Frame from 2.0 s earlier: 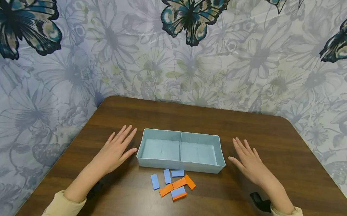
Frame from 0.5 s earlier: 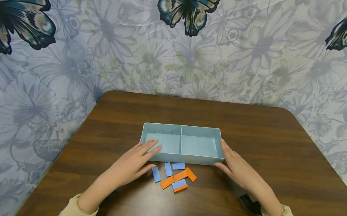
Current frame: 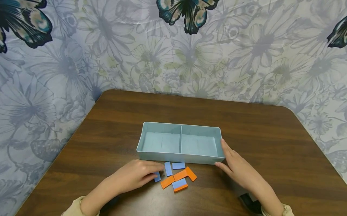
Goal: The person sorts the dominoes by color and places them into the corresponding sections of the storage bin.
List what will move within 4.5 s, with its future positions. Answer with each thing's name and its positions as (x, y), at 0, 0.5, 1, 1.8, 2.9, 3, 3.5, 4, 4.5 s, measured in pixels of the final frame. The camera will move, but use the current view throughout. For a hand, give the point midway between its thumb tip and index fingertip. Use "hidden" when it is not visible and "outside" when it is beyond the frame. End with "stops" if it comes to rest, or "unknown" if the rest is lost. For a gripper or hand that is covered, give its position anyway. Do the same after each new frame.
blue domino: (157, 176) (157, 175) (158, 175) (161, 174) (172, 145) (173, 145) (173, 149) (174, 151) (174, 152)
left hand: (160, 174) (153, 174) (151, 176) (155, 174) (168, 147) (170, 147) (170, 150) (171, 152) (172, 154)

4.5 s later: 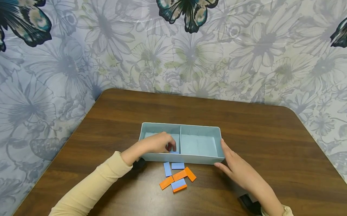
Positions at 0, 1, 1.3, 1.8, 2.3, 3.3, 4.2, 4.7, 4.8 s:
blue domino: (168, 169) (168, 169) (168, 169) (168, 169) (168, 169) (166, 172) (161, 175) (163, 178) (165, 178)
left hand: (171, 154) (173, 154) (169, 147) (171, 158) (168, 173) (160, 172) (156, 176) (159, 180) (160, 180)

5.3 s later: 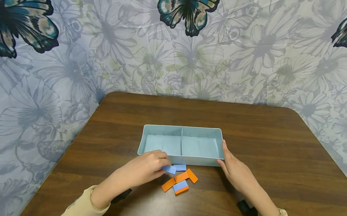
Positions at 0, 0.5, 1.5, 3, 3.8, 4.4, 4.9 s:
blue domino: (170, 169) (172, 149) (174, 145) (175, 153) stops
left hand: (166, 171) (170, 152) (173, 147) (176, 152) (175, 152) (176, 152) (178, 143)

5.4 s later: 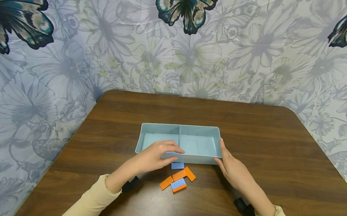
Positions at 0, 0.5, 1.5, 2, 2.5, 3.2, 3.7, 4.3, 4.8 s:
blue domino: (178, 184) (178, 184) (178, 183) (178, 184) (181, 187) (181, 186) (181, 181) (183, 167) (177, 149)
orange domino: (179, 188) (179, 188) (181, 192) (181, 193) (181, 198) stops
left hand: (180, 158) (178, 179) (181, 190) (174, 189) (175, 188) (176, 186) (178, 180) (179, 168) (173, 150)

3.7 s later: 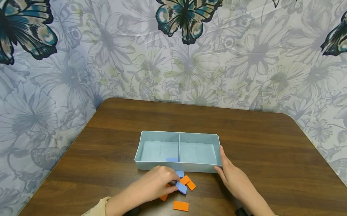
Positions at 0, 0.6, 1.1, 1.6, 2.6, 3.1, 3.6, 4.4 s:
blue domino: (181, 188) (183, 174) (177, 155) (173, 148) (171, 151) (171, 154) stops
left hand: (178, 188) (179, 175) (172, 157) (168, 150) (168, 152) (168, 154) (168, 156) (169, 154)

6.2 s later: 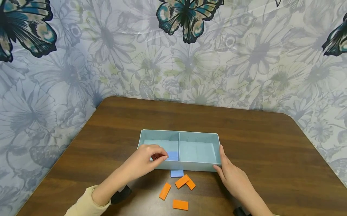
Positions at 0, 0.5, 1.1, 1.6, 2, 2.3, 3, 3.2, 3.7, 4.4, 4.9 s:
blue domino: (177, 173) (177, 173) (177, 173) (178, 174) (178, 176) (178, 177) (179, 177) (179, 178) (182, 174) (178, 158) (172, 144)
left hand: (166, 160) (173, 174) (174, 177) (172, 178) (171, 179) (171, 180) (174, 180) (175, 180) (177, 176) (173, 161) (168, 147)

